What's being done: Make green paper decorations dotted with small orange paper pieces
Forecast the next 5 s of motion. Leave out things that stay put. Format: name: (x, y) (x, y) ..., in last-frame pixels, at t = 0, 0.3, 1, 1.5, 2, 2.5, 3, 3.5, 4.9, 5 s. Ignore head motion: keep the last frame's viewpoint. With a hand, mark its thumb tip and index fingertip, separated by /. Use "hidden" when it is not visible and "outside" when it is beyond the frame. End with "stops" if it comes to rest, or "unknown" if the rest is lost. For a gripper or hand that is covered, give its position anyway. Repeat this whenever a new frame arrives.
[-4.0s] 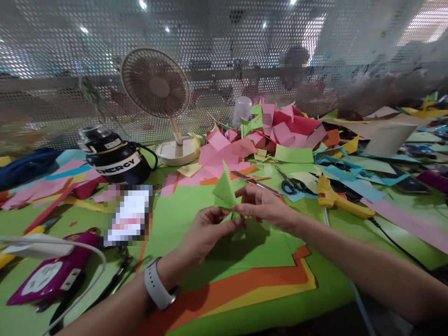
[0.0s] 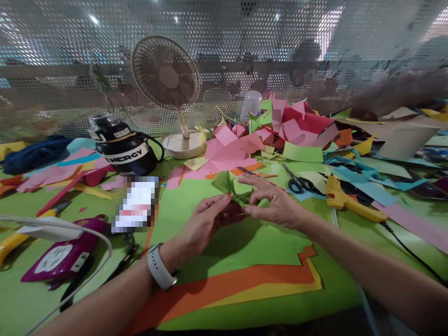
left hand: (233, 197)/(237, 204) (236, 197)/(239, 204) (236, 197)/(239, 206) (244, 210)/(245, 209) (245, 210)/(245, 209) (245, 210)/(245, 210) (244, 208)/(244, 209) (240, 203)/(243, 201) (236, 198)/(235, 195) (236, 198)/(235, 194)
right hand: (244, 211)/(251, 215) (244, 214)/(252, 218) (244, 214)/(252, 219) (246, 215)/(253, 219) (245, 216)/(254, 220) (246, 216)/(254, 219) (245, 212)/(252, 218) (251, 194)/(251, 198) (239, 200)/(239, 211) (240, 200)/(239, 212)

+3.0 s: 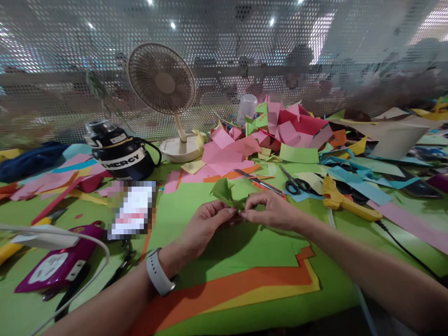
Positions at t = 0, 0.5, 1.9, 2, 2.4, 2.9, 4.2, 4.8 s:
folded green paper decoration: (230, 195) (227, 194) (224, 189) (224, 189) (223, 189) (226, 189) (244, 225) (233, 191)
left hand: (240, 211)/(241, 212) (237, 206)/(239, 203) (233, 201)/(232, 198) (233, 201)/(231, 197) (233, 202)/(235, 198) (233, 203)/(232, 201) (239, 261)/(234, 270) (221, 195)/(218, 186)
right hand: (242, 215)/(249, 220) (248, 197)/(248, 201) (236, 203)/(236, 214) (236, 203)/(236, 215) (235, 203)/(242, 207) (241, 196)/(252, 211) (244, 197)/(242, 203) (243, 194)/(245, 188)

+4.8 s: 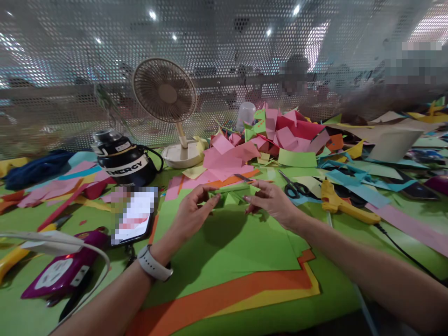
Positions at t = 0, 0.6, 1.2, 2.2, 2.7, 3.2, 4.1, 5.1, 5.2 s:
folded green paper decoration: (233, 195) (229, 195) (206, 193) (221, 206) stops
yellow hot glue gun: (340, 203) (340, 203) (340, 203) (340, 203) (340, 203) (340, 203) (324, 195) (347, 188) (331, 193)
left hand: (221, 200)/(219, 191) (212, 194)/(214, 183) (228, 210)/(237, 204) (208, 186)/(211, 191) (224, 210)/(221, 204) (210, 197)/(217, 197) (196, 193)/(199, 190) (210, 199)/(206, 206) (228, 201)/(225, 211)
right hand: (242, 198)/(245, 192) (251, 196)/(247, 190) (239, 218)/(227, 203) (279, 200)/(268, 190) unknown

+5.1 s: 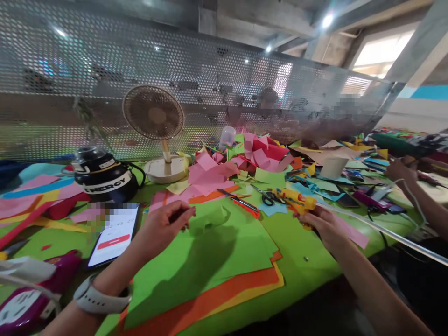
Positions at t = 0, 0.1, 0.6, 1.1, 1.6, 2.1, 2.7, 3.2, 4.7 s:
yellow hot glue gun: (298, 201) (288, 204) (276, 224) (275, 228) (277, 228) (328, 191) (305, 186) (255, 198) hidden
left hand: (200, 213)/(195, 219) (216, 214)/(212, 222) (254, 213)/(256, 225) (252, 215)/(259, 228) (253, 225)/(259, 234) (315, 287)/(318, 298) (272, 261)/(287, 247) (196, 230)/(191, 229) (208, 225)/(200, 224)
right hand: (299, 215)/(296, 213) (290, 220)/(286, 216) (281, 238)/(275, 222) (281, 239)/(274, 223) (282, 240)/(275, 223) (325, 204)/(325, 202) (301, 202)/(301, 200) (248, 211)/(246, 211) unknown

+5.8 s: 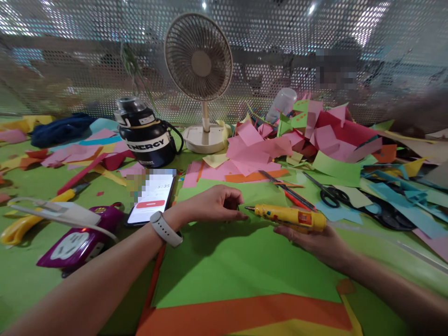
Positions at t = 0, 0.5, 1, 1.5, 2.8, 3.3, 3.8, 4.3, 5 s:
folded green paper decoration: (249, 205) (248, 205) (248, 205) (248, 206) (267, 218) stops
yellow hot glue gun: (288, 217) (289, 217) (288, 217) (287, 217) (387, 226) (403, 231) (406, 220) stops
thin orange paper strip: (289, 185) (289, 185) (289, 185) (289, 185) (289, 185) (289, 185) (289, 185) (279, 183) (279, 184)
left hand: (249, 221)/(238, 215) (245, 220)/(236, 213) (244, 222)/(237, 214) (244, 223)/(238, 214) (247, 226)/(242, 222) (242, 204)/(238, 207) (227, 196)/(221, 183) (227, 196)/(222, 181) (222, 186)/(226, 179)
right hand: (276, 229)/(277, 218) (275, 230)/(272, 221) (276, 229)/(271, 220) (276, 232)/(270, 222) (387, 237)/(384, 223) (417, 246)/(403, 229) (310, 184)/(301, 182) (280, 187)/(278, 183) (278, 187)/(279, 182)

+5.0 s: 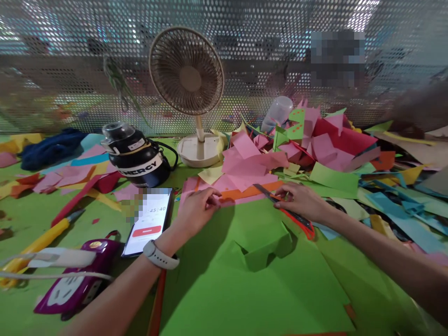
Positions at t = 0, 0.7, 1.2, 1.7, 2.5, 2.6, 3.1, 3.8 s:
folded green paper decoration: (265, 248) (265, 248) (265, 248) (248, 233) (251, 216) stops
thin orange paper strip: (277, 197) (279, 197) (256, 231) (232, 242) (229, 252) (228, 252) (242, 242) (229, 252)
black scissors: (326, 209) (326, 209) (326, 209) (326, 209) (325, 206) (322, 205) (320, 226) (278, 270)
left hand: (218, 207)/(222, 198) (226, 202)/(223, 197) (263, 230)/(261, 224) (237, 224)/(233, 227) (251, 245)/(245, 245) (250, 243)/(244, 246) (250, 244)/(245, 250) (249, 241)/(248, 243)
right hand: (275, 204)/(276, 198) (283, 195)/(281, 197) (266, 212)/(260, 215) (252, 231)/(249, 228) (327, 215)/(333, 215) (330, 214)/(335, 216) (322, 236)/(322, 239) (270, 277)/(285, 293)

